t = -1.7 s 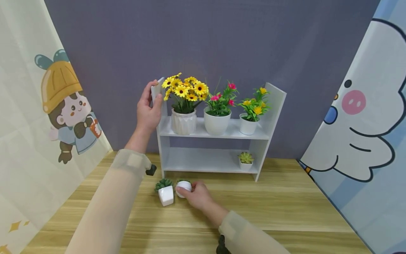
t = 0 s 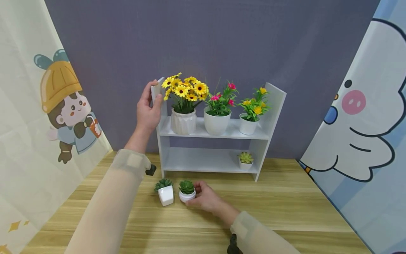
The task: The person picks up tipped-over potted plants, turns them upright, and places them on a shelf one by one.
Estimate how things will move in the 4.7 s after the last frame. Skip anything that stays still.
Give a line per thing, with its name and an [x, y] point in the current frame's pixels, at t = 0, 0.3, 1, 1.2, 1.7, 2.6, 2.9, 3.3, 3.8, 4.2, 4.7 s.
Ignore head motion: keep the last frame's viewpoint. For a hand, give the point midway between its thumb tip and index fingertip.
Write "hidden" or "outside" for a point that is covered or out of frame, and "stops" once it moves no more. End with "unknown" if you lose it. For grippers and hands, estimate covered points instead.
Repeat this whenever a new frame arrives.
succulent in round ribbed white pot: [187, 191] [187, 192] [187, 193] [187, 193] [188, 192] [209, 172] [212, 168] [212, 165] [213, 162] stops
right hand: [190, 197] [190, 198] [190, 198] [189, 198] [190, 197] [211, 176] [214, 171] [215, 168] [216, 165] stops

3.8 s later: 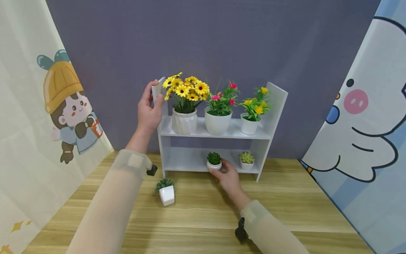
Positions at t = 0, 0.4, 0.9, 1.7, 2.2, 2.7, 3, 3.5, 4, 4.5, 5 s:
right hand: [217, 165] [216, 164] [216, 164] [221, 169] [222, 184] [217, 195] [212, 199] [192, 201] [174, 197] [168, 195] [167, 195]

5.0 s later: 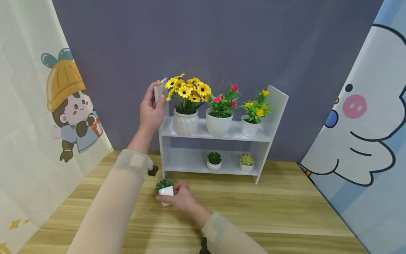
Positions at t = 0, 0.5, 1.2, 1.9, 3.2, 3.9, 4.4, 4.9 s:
dark green succulent in square white pot: [166, 192] [166, 192] [168, 192] [170, 191] [174, 192] [175, 192] stops
right hand: [167, 195] [168, 194] [170, 193] [171, 195] [180, 199] stops

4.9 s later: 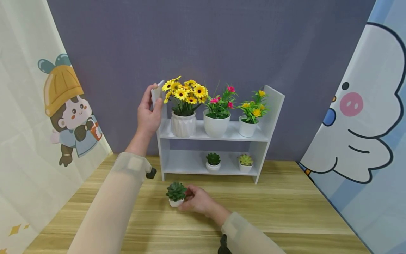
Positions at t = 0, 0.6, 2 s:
dark green succulent in square white pot: [176, 194] [176, 194] [180, 163]
right hand: [181, 203] [179, 201] [185, 167]

